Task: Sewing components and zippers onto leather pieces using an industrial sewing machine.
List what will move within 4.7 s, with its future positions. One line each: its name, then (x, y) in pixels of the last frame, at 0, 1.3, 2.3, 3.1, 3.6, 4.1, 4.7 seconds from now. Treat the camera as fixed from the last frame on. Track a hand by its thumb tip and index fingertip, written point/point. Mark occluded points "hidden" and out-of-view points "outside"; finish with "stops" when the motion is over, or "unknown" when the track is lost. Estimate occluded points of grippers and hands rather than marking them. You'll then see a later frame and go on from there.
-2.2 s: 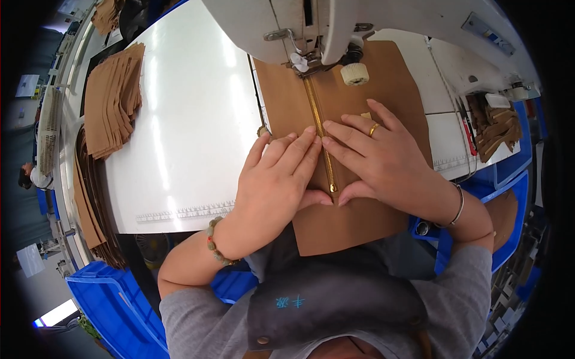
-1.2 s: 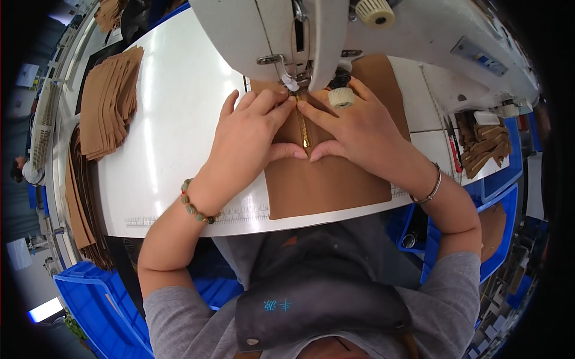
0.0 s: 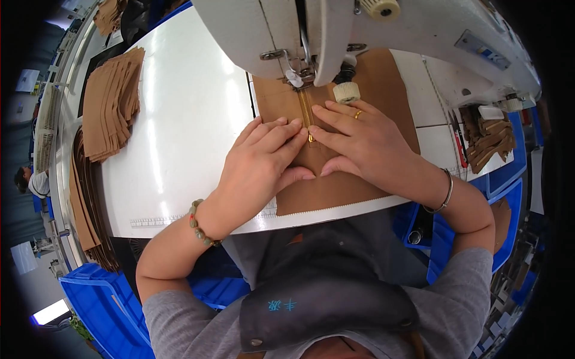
large brown panel with gold zipper: (334, 117) (327, 83) (322, 77) (327, 82) (328, 88) (326, 91) (324, 86)
left hand: (305, 176)/(304, 130) (303, 134)/(297, 99) (265, 116)/(289, 94) (294, 120)/(291, 115) (257, 125)/(255, 124) (300, 150)/(296, 110) (299, 137)/(294, 99)
right hand: (325, 170)/(316, 130) (321, 135)/(313, 101) (322, 144)/(312, 130) (330, 113)/(329, 111) (312, 138)/(305, 108) (313, 142)/(310, 118) (311, 129)/(313, 109)

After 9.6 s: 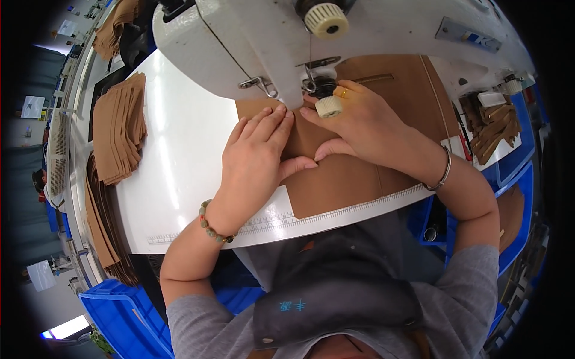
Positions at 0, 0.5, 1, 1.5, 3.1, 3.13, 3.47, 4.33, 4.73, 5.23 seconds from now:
large brown panel with gold zipper: (349, 133) (347, 132) (347, 133) (350, 131) (348, 110) (349, 111) (350, 119) (351, 190) (354, 191) (337, 186)
red-handled thread snips: (465, 144) (465, 144) (465, 144) (465, 144) (465, 144) (465, 144) (465, 134) (315, 151) (319, 124) (454, 115)
right hand: (321, 158)/(305, 113) (320, 154)/(313, 112) (326, 126)/(325, 96) (339, 64)/(342, 58) (316, 170)/(315, 149) (357, 154)/(360, 136) (461, 135)/(465, 121) (335, 156)/(328, 145) (337, 124)/(335, 117) (393, 146)/(403, 127)

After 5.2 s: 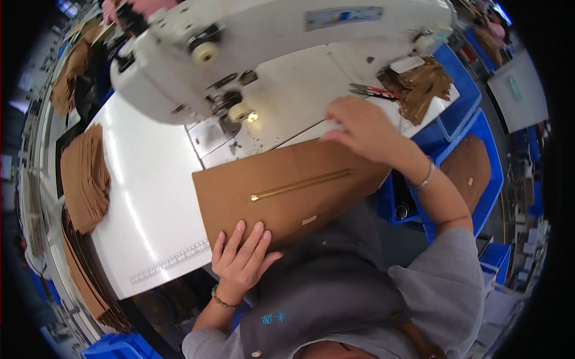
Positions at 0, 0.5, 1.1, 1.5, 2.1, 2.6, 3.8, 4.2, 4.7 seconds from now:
large brown panel with gold zipper: (289, 193) (442, 100) (469, 158) stops
brown zipper strip with gold teeth: hidden hidden hidden hidden (444, 119) (295, 172) (266, 163) (240, 137) (248, 178)
left hand: (280, 257)/(266, 235) (186, 245)/(162, 226) (186, 234)/(167, 217) (194, 235)/(176, 217) (194, 191)/(185, 169) (211, 160)/(219, 133) (218, 153)/(222, 141) (188, 147)/(194, 134) (81, 191)/(75, 187)
right hand: (323, 138)/(328, 119) (503, 141)/(495, 137) (462, 117)/(463, 110) (428, 69)/(420, 58) (434, 89)/(432, 77) (299, 150)/(286, 145) (279, 141)/(257, 140) (258, 123)/(259, 121) (258, 153)/(242, 148)

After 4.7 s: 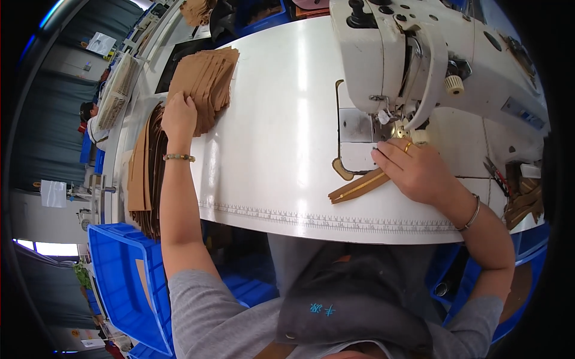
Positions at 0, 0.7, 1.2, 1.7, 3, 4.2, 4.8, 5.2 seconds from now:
brown zipper strip with gold teeth: (368, 182) (373, 194) (386, 202) (396, 184) (379, 187) (377, 190) (376, 180) (376, 181)
small brown rectangular piece: hidden (299, 173) (367, 212) (383, 203) (389, 201) (395, 198) (393, 184) (391, 185)
left hand: (189, 97)/(185, 91) (273, 176)/(282, 156) (338, 211)/(341, 193) (351, 171)/(357, 157) (352, 170)/(370, 143) (362, 163)/(373, 133) (348, 248)/(364, 236) (349, 243)/(365, 235)
right hand: (389, 167)/(380, 153) (387, 178)/(373, 163) (390, 183)/(384, 172) (395, 150)/(393, 145) (390, 169)/(386, 156) (397, 147)/(386, 136) (381, 243)/(369, 225) (381, 251)/(381, 232)

